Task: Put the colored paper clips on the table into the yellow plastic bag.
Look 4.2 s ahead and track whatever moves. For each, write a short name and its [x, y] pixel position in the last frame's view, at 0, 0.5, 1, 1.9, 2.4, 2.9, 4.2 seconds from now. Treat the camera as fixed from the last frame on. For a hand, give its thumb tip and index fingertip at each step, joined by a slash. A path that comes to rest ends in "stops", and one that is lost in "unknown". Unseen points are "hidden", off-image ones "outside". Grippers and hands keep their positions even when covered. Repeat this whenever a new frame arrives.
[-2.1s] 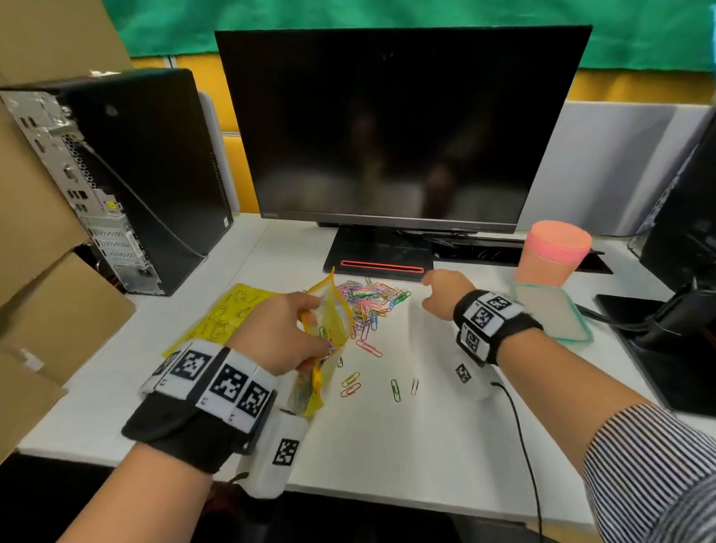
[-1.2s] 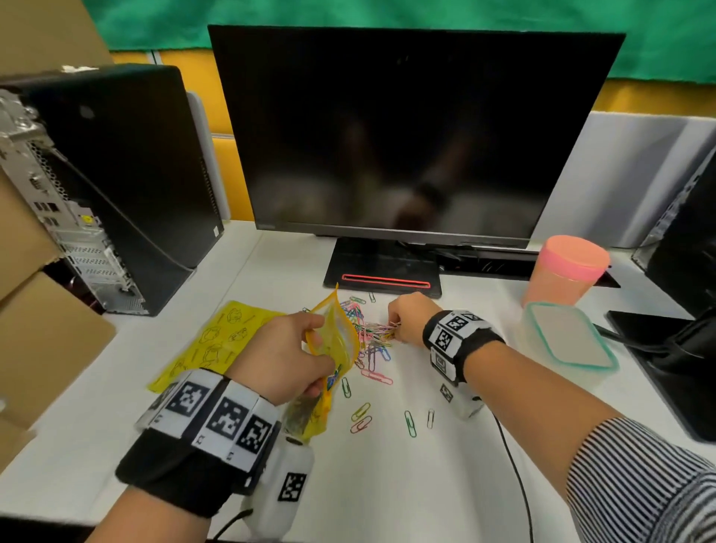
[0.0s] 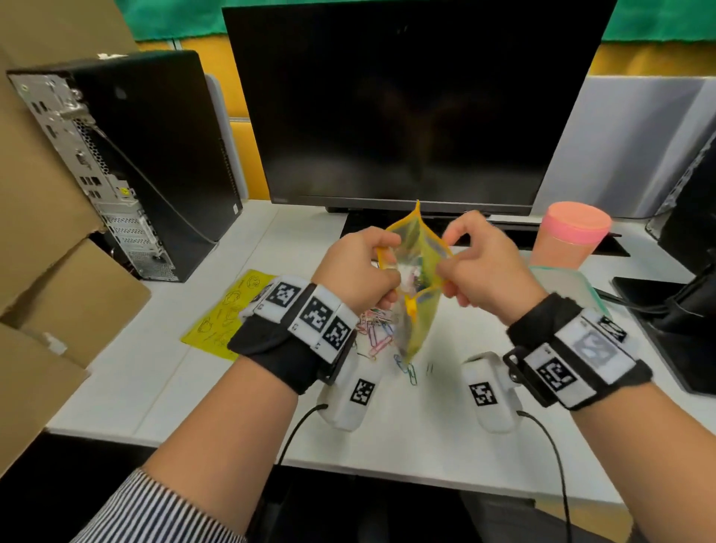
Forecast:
yellow plastic zip bag with a clear side: [415, 282] [501, 313] [490, 320] [484, 328] [485, 331] [492, 339] [494, 329]
bunch of colored paper clips: [378, 333] [378, 333] [378, 333] [404, 319] [488, 218] [494, 275] [399, 327]
left hand: [391, 275]/[401, 242] [302, 306]/[302, 305] [331, 295]/[332, 295] [406, 280]/[404, 274] [484, 240]/[488, 231] [493, 279]/[493, 273] [371, 328]/[370, 325]
right hand: [443, 265]/[447, 243] [523, 284]/[527, 267] [504, 291]/[505, 274] [494, 293]/[489, 275] [498, 291]/[494, 272] [503, 292]/[502, 270] [512, 294]/[508, 270]

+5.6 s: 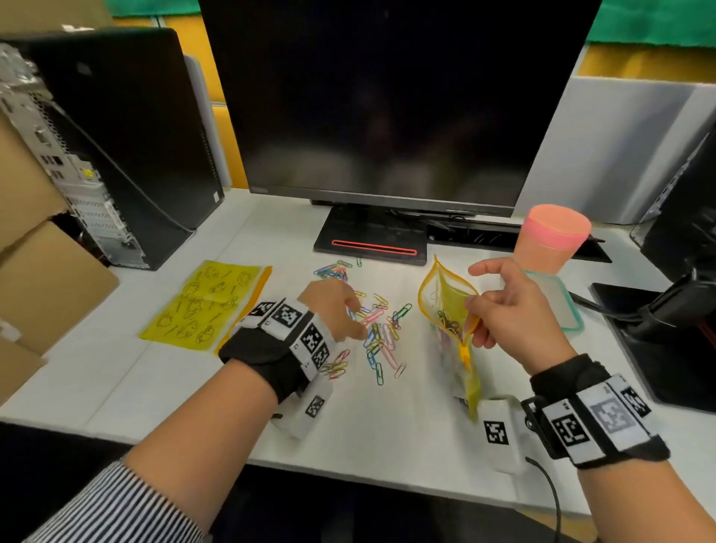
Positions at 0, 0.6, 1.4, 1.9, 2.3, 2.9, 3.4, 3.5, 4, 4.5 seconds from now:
bunch of colored paper clips: [371, 330] [371, 330] [387, 322] [379, 321] [435, 282] [371, 335] [371, 335] [371, 335] [364, 331] [375, 330]
left hand: [371, 329]/[359, 305] [337, 338]/[334, 318] [376, 339]/[370, 328] [371, 311]/[376, 303] [439, 279]/[441, 271] [346, 266]/[352, 252] [358, 275]/[363, 254] [357, 276]/[354, 260] [338, 301]/[350, 299] [376, 360]/[354, 322]

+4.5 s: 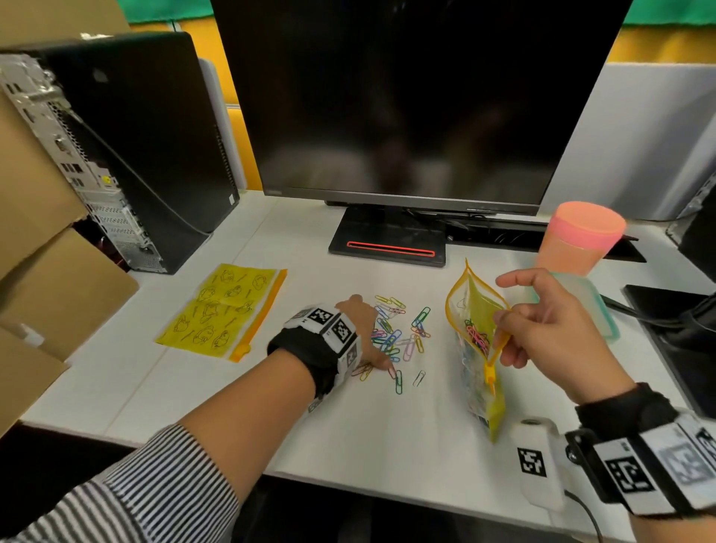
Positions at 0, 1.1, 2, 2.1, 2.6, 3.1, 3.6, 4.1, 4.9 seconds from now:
yellow plastic zip bag with a clear side: [478, 345] [480, 364] [481, 348] [482, 347] [483, 349] [481, 351] [487, 348] stops
bunch of colored paper clips: [394, 336] [469, 313] [408, 331] [409, 331] [412, 329] [459, 286] [406, 328] [414, 329] [418, 328]
left hand: [395, 367]/[372, 326] [489, 294]/[478, 283] [398, 345]/[382, 333] [419, 352]/[390, 331] [393, 333]/[388, 330] [467, 298]/[460, 297] [386, 284]/[395, 266] [430, 349]/[390, 339] [410, 334]/[405, 320]
right hand: [499, 313]/[495, 284] [495, 312]/[491, 284] [508, 315]/[503, 287] [508, 316]/[504, 288] [508, 315]/[504, 286] [499, 315]/[494, 286] [515, 314]/[512, 287] stops

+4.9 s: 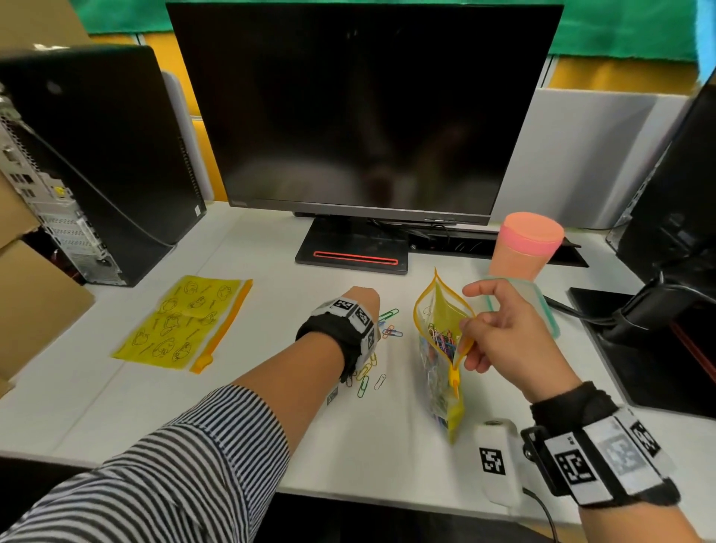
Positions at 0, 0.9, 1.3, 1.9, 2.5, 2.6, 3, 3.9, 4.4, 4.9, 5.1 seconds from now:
yellow plastic zip bag with a clear side: [443, 349] [438, 349] [431, 352] [437, 352] [437, 363] [438, 358] [382, 288] [288, 324] [295, 325] stops
bunch of colored paper clips: [380, 334] [364, 365] [384, 361] [381, 348] [426, 325] [406, 377] [406, 377] [397, 382] [391, 385] [374, 389] [369, 390]
left hand: [373, 339]/[367, 326] [380, 307]/[384, 294] [388, 396]/[347, 355] [361, 356]/[359, 351] [442, 307]/[437, 306] [443, 308]/[433, 296] [346, 265]/[346, 275] [269, 273]/[277, 281] [277, 281]/[286, 284] [277, 284]/[287, 286] [283, 285]/[293, 289]
right hand: [465, 320]/[463, 294] [462, 321]/[459, 293] [452, 320]/[451, 294] [459, 320]/[458, 294] [457, 318]/[456, 292] [459, 314]/[457, 288] [410, 247]/[406, 219] [342, 390]/[319, 374] [419, 406]/[400, 348] [363, 412]/[357, 369] [372, 399]/[360, 378]

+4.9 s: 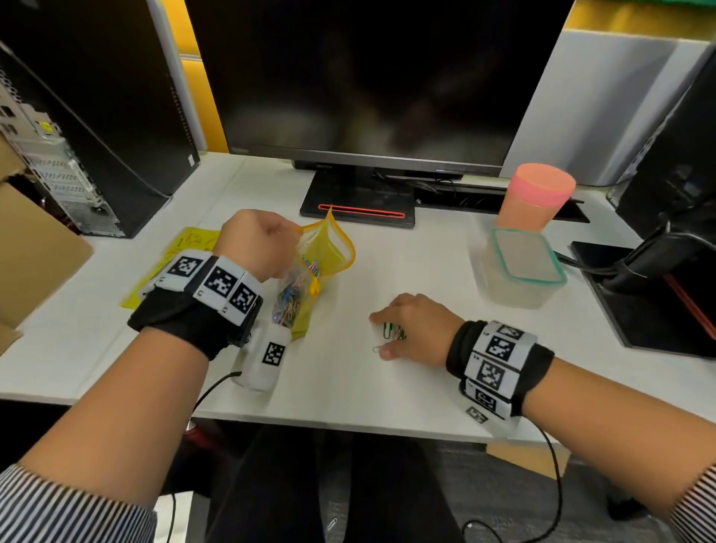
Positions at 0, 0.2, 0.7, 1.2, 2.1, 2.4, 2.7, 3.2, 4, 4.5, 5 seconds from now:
yellow plastic zip bag with a clear side: [312, 272] [317, 273] [316, 271] [324, 278] [324, 275] [328, 275] [328, 276] [328, 277] [319, 271] stops
bunch of colored paper clips: [393, 331] [388, 333] [383, 328] [344, 229] [399, 332] [401, 334] [382, 328] [373, 316] [370, 321] [356, 304] [350, 308]
left hand: [292, 230]/[302, 232] [299, 231]/[310, 235] [294, 242]/[319, 247] [325, 267]/[333, 237] [321, 263]/[322, 231] [322, 263]/[327, 232] [323, 262]/[327, 233] [322, 263]/[328, 232] [315, 262]/[313, 230] [308, 259]/[310, 229] [308, 259]/[309, 228]
right hand: [380, 355]/[370, 316] [387, 342]/[374, 325] [395, 319]/[384, 322] [345, 235]/[345, 229] [412, 307]/[386, 310] [410, 358]/[406, 315] [392, 331]/[389, 320] [393, 320]/[391, 318] [375, 226]/[380, 230] [369, 299]/[367, 294] [355, 316]/[364, 302]

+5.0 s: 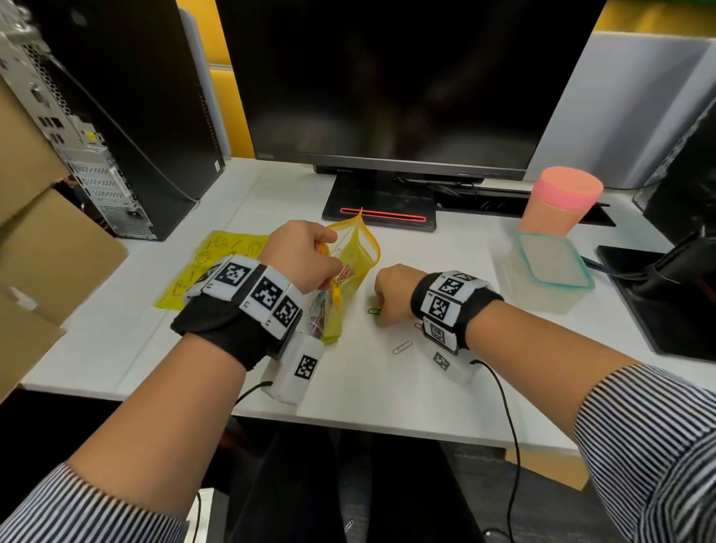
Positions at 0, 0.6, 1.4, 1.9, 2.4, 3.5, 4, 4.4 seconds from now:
bunch of colored paper clips: [376, 311] [413, 321] [421, 323] [422, 326] [418, 324] [413, 330] [391, 345] [393, 349]
right hand: [378, 319]/[387, 305] [421, 326]/[421, 319] [439, 326]/[428, 323] [434, 331]/[430, 321] [429, 331]/[429, 316] [420, 328]/[416, 326] [402, 338]/[398, 337] [406, 342]/[397, 336]

